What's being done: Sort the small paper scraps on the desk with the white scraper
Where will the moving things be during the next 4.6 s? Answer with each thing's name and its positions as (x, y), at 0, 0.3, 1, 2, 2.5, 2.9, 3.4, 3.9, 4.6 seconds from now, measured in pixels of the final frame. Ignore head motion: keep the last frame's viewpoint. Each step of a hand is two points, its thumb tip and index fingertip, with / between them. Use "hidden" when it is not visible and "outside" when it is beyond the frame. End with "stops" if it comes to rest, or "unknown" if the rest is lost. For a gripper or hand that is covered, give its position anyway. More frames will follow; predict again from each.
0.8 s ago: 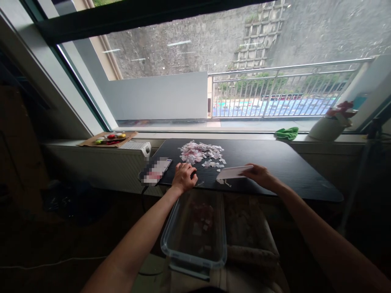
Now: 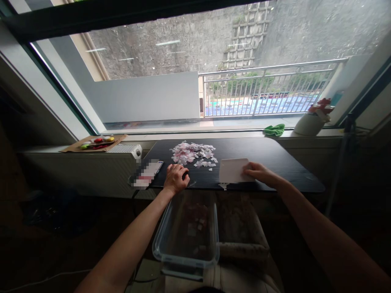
white plastic scraper: (235, 171) (238, 173) (236, 172) (215, 160) (214, 174) (212, 166) (218, 165) stops
right hand: (242, 173)/(242, 171) (246, 175)/(245, 172) (244, 174)/(243, 172) (221, 163)/(221, 161) (223, 175)/(223, 174) (220, 168)/(221, 168) (225, 169)/(225, 169) stops

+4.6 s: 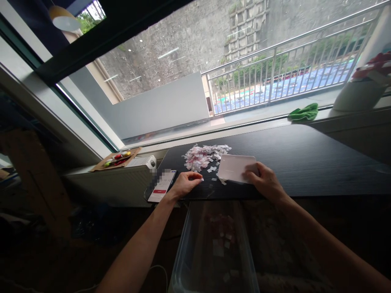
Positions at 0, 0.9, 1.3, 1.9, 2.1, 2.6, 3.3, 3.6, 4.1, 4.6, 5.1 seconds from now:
white plastic scraper: (236, 168) (236, 168) (234, 168) (228, 174) (228, 176) (227, 181) (215, 164) (213, 171) (217, 176) (212, 172) (211, 180)
left hand: (203, 180)/(203, 178) (206, 181)/(205, 184) (198, 177)/(201, 178) (196, 181)/(200, 180) (196, 182)/(200, 179) (195, 181)/(200, 177) (190, 179)/(196, 173) stops
right hand: (246, 172)/(246, 173) (246, 173)/(247, 173) (242, 173)/(243, 172) (236, 174)/(234, 173) (234, 177)/(233, 175) (234, 181)/(233, 178) (223, 168)/(222, 165) (220, 172)/(219, 169) (224, 176)/(222, 174) (220, 174)/(218, 171) (220, 179)/(218, 177)

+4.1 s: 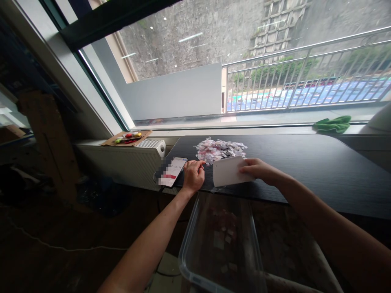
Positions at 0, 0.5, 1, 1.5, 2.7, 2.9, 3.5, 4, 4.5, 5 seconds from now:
white plastic scraper: (230, 172) (226, 166) (224, 175) (262, 159) (264, 160) (268, 161) (277, 163) (268, 165) (288, 163) (284, 175)
left hand: (200, 169)/(206, 164) (200, 169)/(206, 165) (200, 169)/(206, 165) (211, 177)/(212, 176) (238, 181)/(240, 177) (240, 181)/(241, 178) (245, 187)/(249, 181) (242, 187)/(246, 182) (224, 176)/(227, 174) (221, 177)/(224, 174)
right hand: (239, 173)/(237, 170) (234, 170)/(233, 167) (234, 175)/(232, 172) (275, 162)/(275, 161) (275, 163)/(274, 162) (280, 164)/(279, 165) (290, 167)/(288, 166) (282, 168)/(281, 168) (302, 167)/(301, 166) (296, 174)/(293, 171)

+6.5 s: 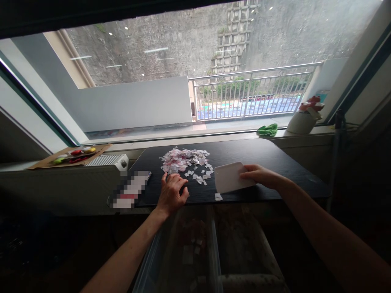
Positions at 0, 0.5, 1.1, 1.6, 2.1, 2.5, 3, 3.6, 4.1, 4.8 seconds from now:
white plastic scraper: (231, 177) (231, 176) (233, 165) (231, 163) (227, 165) (226, 164) (235, 165) (245, 173) (243, 177) (240, 178)
right hand: (239, 178)/(236, 174) (240, 177)/(236, 174) (240, 168)/(239, 166) (238, 166)/(236, 163) (235, 167)/(234, 165) (234, 166)/(233, 163) (245, 167)/(245, 165) (254, 174)/(252, 171) (253, 177)/(249, 174) (248, 179)/(245, 175)

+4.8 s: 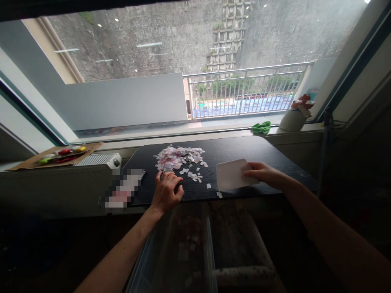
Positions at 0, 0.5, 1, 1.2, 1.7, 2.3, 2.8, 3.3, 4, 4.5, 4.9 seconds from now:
white plastic scraper: (234, 175) (242, 168) (222, 172) (233, 171) (235, 177) (231, 173) (223, 166) (224, 161) (220, 164) (223, 164) (225, 164)
left hand: (181, 185)/(183, 182) (181, 185)/(184, 182) (181, 186)/(184, 182) (181, 186)/(184, 181) (181, 186)/(184, 182) (181, 186)/(183, 182) (181, 186)/(184, 182) (182, 187)/(184, 182) (182, 186)/(185, 181) (198, 186)/(202, 183) (199, 181)/(198, 183)
right hand: (242, 176)/(239, 172) (249, 171)/(249, 168) (230, 172)/(228, 169) (241, 172)/(239, 168) (244, 177)/(241, 173) (239, 173)/(236, 170) (230, 168)/(229, 165) (233, 163)/(231, 161) (228, 163)/(227, 162) (232, 166)/(232, 166) (234, 166)/(233, 165)

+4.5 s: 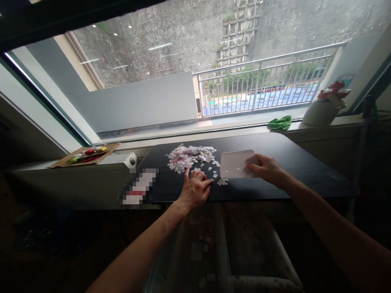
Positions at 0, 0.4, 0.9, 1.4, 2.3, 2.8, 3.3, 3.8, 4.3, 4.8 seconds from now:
white plastic scraper: (237, 164) (239, 164) (242, 163) (242, 169) (226, 174) (243, 174) (246, 173) (244, 175) (246, 178) (230, 165)
small clump of paper scraps: (222, 181) (222, 181) (222, 181) (223, 186) (223, 194) (237, 197) (237, 197) (239, 203) hidden hidden
left hand: (210, 187)/(215, 184) (211, 182)/(211, 184) (202, 179)/(204, 183) (191, 176)/(194, 175) (188, 186)/(190, 183) stops
right hand: (247, 166)/(247, 166) (249, 167)/(248, 166) (251, 167)/(250, 167) (253, 169)/(250, 169) (234, 173)/(233, 166) (252, 174)/(249, 167) (253, 172)/(250, 166) (253, 174)/(250, 168) (254, 176)/(250, 170) (238, 168)/(239, 163)

